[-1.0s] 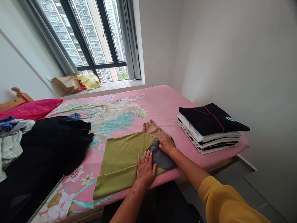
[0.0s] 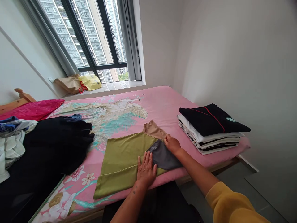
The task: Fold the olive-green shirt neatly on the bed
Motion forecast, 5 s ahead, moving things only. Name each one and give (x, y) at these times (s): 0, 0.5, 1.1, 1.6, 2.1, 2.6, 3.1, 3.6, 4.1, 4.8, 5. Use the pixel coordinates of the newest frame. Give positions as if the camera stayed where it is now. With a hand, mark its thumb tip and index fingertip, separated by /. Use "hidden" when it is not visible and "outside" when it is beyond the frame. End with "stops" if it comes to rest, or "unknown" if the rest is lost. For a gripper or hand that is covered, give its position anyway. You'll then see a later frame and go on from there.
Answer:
olive-green shirt with tan and gray sleeves: (135, 158) (134, 158) (134, 159) (140, 160) (139, 160) (138, 159) (137, 158) (135, 161) (140, 162) (141, 161) (140, 164)
left hand: (155, 164)/(152, 153) (153, 163)/(150, 152) (157, 163)/(154, 153) (105, 180)/(105, 170) (126, 187)/(126, 173) (126, 181)/(126, 167) (131, 163)/(129, 153) (117, 145)/(116, 140) (113, 142)/(116, 139) (103, 161)/(107, 162) (105, 167)/(109, 167)
right hand: (165, 140)/(165, 140) (164, 153)/(160, 148) (156, 155)/(156, 147) (164, 162)/(162, 153) (160, 166)/(159, 158) (156, 163)/(154, 154) (151, 154)/(156, 142) (151, 143)/(153, 136) (151, 128)/(153, 120) (161, 146)/(159, 145) (163, 155)/(161, 154)

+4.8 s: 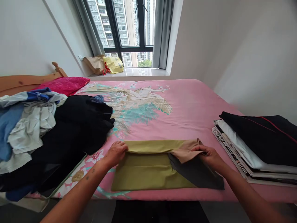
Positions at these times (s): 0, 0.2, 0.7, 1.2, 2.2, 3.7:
left hand: (124, 151)/(127, 152) (124, 157)/(128, 157) (136, 170)/(139, 164) (170, 168)/(170, 157) (115, 158)/(113, 150) (119, 169)/(120, 169)
right hand: (194, 153)/(191, 151) (193, 165)/(189, 161) (195, 165)/(192, 163) (200, 160)/(195, 156) (200, 171)/(194, 165) (175, 160)/(173, 160)

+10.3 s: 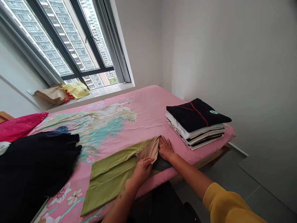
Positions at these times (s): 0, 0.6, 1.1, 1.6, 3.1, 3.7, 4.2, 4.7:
left hand: (151, 164)/(156, 159) (164, 161)/(157, 155) (156, 147)/(157, 146) (153, 142)/(155, 141) (155, 168)/(158, 164) (154, 159)/(157, 159) (156, 171)/(154, 163) (141, 160)/(141, 162)
right hand: (157, 146)/(157, 138) (162, 139)/(163, 134) (163, 138)/(162, 136) (161, 139)/(160, 134) (162, 136)/(160, 136) stops

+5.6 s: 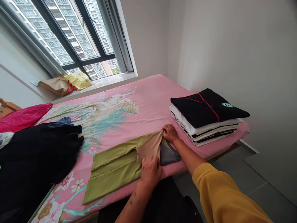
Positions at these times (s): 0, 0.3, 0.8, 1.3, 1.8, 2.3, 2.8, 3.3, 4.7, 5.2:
olive-green shirt with tan and gray sleeves: (130, 162) (130, 163) (127, 164) (131, 164) (131, 165) (132, 165) (131, 167) (132, 168) (149, 152) (151, 151)
left hand: (158, 166)/(160, 165) (153, 157)/(157, 156) (132, 146)/(136, 142) (126, 156)/(123, 147) (107, 167)/(102, 159) (95, 176)/(96, 165) (87, 179)/(90, 168) (86, 204)/(87, 186) (159, 146)/(154, 139) (158, 147)/(154, 138)
right hand: (165, 131)/(162, 130) (166, 130)/(163, 129) (153, 131)/(149, 129) (159, 137)/(163, 130) (135, 170)/(136, 159) (131, 159)/(128, 155) (113, 167)/(113, 160) (99, 178)/(99, 169) unknown

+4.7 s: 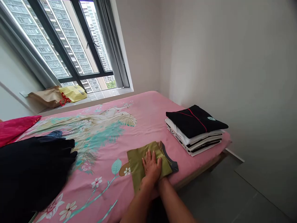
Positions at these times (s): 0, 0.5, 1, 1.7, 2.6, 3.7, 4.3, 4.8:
left hand: (160, 157)/(154, 150) (158, 158)/(154, 149) (160, 158)/(155, 149) (170, 176)/(165, 161) (171, 181)/(166, 164) (164, 157)/(167, 156) (164, 154)/(166, 154) (175, 192)/(176, 181)

